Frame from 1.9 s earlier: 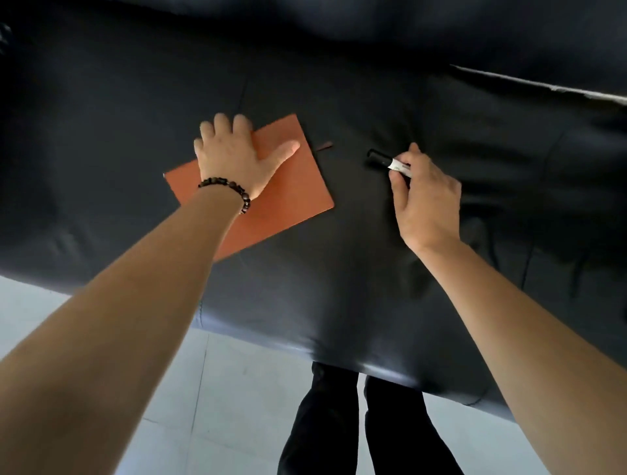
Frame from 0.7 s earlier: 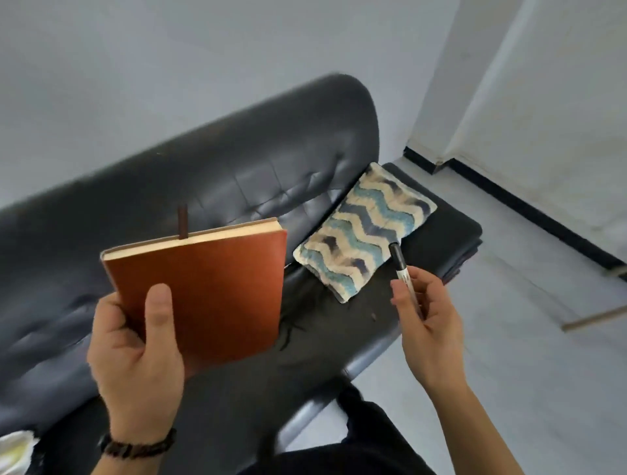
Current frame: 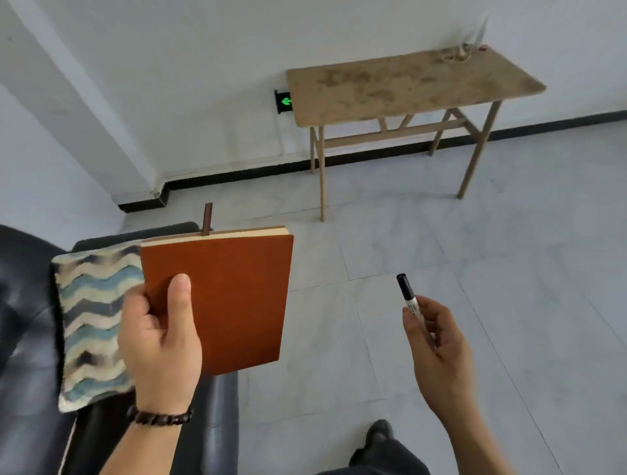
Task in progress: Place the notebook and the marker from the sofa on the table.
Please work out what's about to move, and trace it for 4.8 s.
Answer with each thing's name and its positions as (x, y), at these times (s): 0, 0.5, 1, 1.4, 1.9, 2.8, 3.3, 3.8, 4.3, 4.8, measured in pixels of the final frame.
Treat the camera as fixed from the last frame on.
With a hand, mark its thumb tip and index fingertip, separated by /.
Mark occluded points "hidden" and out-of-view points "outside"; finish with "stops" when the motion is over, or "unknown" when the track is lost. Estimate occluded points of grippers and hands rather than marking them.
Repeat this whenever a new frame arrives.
brown notebook: (223, 301) (398, 126) (467, 21) outside outside (490, 53) (475, 57) stops
white marker with black cap: (414, 309) (489, 162) (532, 59) (551, 20) outside (515, 50) (485, 50) (467, 54) (474, 47) (474, 47)
left hand: (178, 279)/(177, 287) (368, 119)/(357, 134) (450, 11)/(444, 23) outside outside (480, 61)/(470, 65) (466, 60)/(452, 62) (465, 63)/(449, 65) (475, 8)/(462, 13) (493, 8)/(481, 5)
right hand: (406, 311)/(405, 303) (482, 165)/(484, 157) (525, 63)/(528, 55) (545, 25)/(550, 15) outside (509, 49)/(509, 51) (491, 48)/(484, 48) (475, 55)/(467, 52) (506, 1)/(501, 4) outside

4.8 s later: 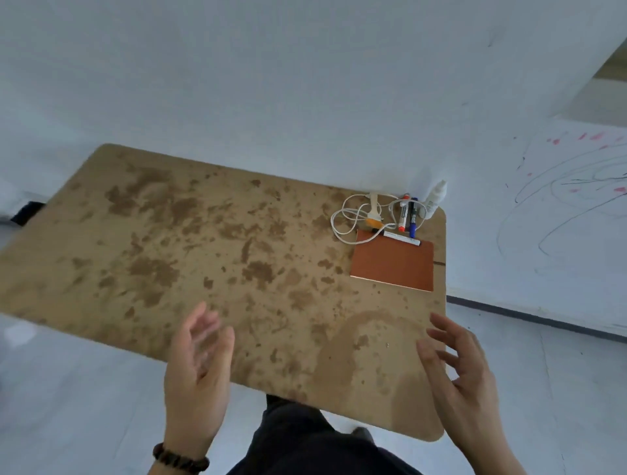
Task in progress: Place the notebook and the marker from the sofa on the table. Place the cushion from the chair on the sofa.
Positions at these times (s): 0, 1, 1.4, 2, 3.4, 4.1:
left hand: (230, 333)/(211, 302) outside outside outside outside outside
right hand: (427, 339)/(432, 318) outside outside outside outside outside

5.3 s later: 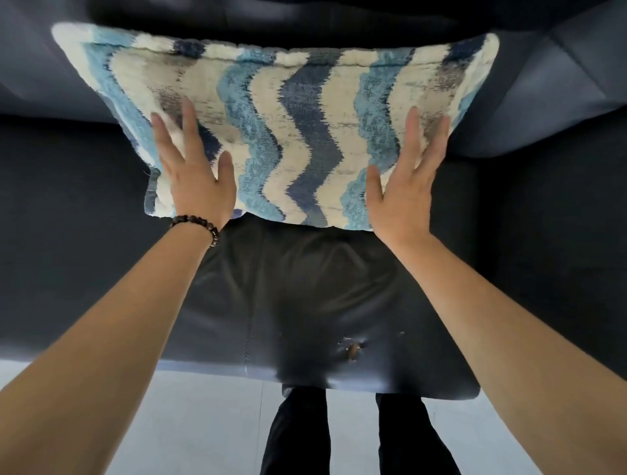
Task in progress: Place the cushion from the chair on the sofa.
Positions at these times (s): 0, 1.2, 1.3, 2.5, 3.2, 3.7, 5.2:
blue and cream zigzag cushion: (289, 132) (266, 153) stops

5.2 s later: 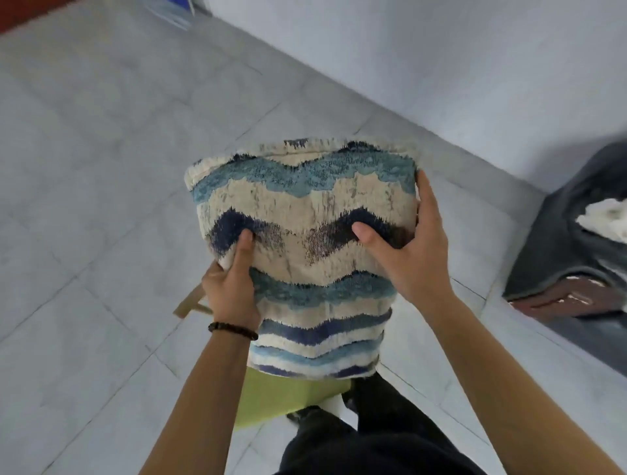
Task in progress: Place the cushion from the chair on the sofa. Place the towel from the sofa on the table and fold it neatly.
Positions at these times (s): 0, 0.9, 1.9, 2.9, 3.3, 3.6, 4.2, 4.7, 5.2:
blue and cream zigzag cushion: (309, 255) outside outside outside outside outside outside outside outside
left hand: (255, 234)/(253, 256) outside outside outside outside outside outside outside outside
right hand: (359, 222)/(424, 169) outside outside outside outside outside outside outside outside

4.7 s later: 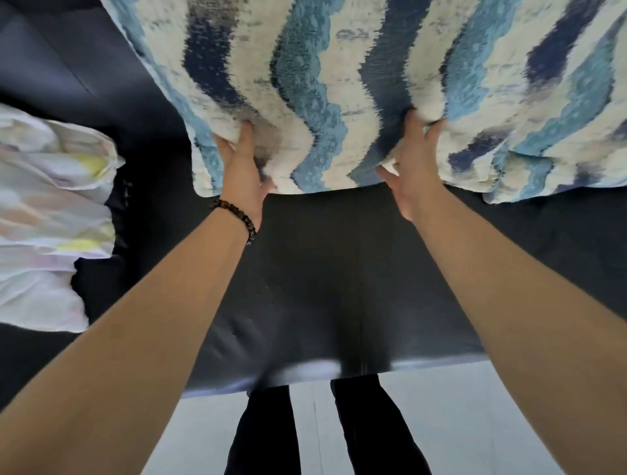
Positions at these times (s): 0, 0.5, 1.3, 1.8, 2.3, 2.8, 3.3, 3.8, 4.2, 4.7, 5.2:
blue and cream zigzag cushion: (338, 83) (396, 98) (396, 98) (396, 98) (396, 98) (396, 98) (396, 98) hidden hidden hidden hidden
white pastel-striped towel: (51, 211) (51, 211) (138, 242) (206, 255) hidden hidden hidden hidden hidden hidden hidden
left hand: (252, 122)/(219, 131) (58, 248)/(12, 216) (93, 355)/(88, 343) unknown
right hand: (407, 112)/(445, 118) (196, 196)/(211, 141) (197, 314)/(216, 313) (415, 356)/(412, 299) unknown

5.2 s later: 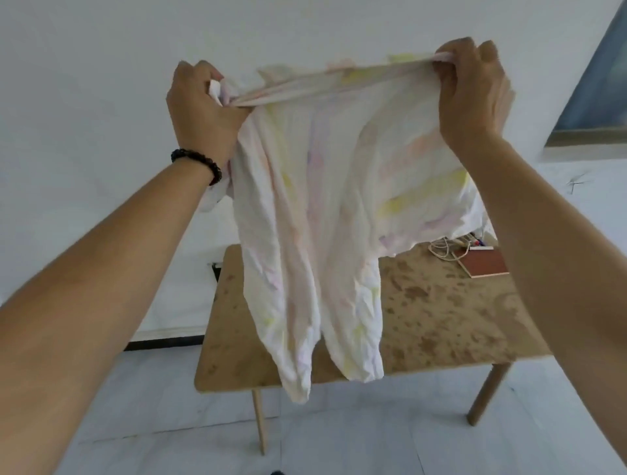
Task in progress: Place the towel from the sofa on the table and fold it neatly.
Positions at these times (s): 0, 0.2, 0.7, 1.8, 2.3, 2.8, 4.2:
white pastel-striped towel: (328, 196) (309, 228) (312, 297) (314, 292) (301, 234) (298, 268) (307, 286)
left hand: (255, 98)/(223, 97) (273, 176)/(251, 175) (224, 337)/(220, 337) (293, 313)/(290, 311) (207, 176)/(213, 176) (242, 226)/(244, 224) (258, 295)/(262, 296)
right hand: (448, 57)/(444, 56) (395, 138)/(393, 135) (425, 304)/(431, 299) (357, 275)/(360, 276) (387, 169)/(387, 169) (378, 230)/(369, 230) (372, 280)/(366, 288)

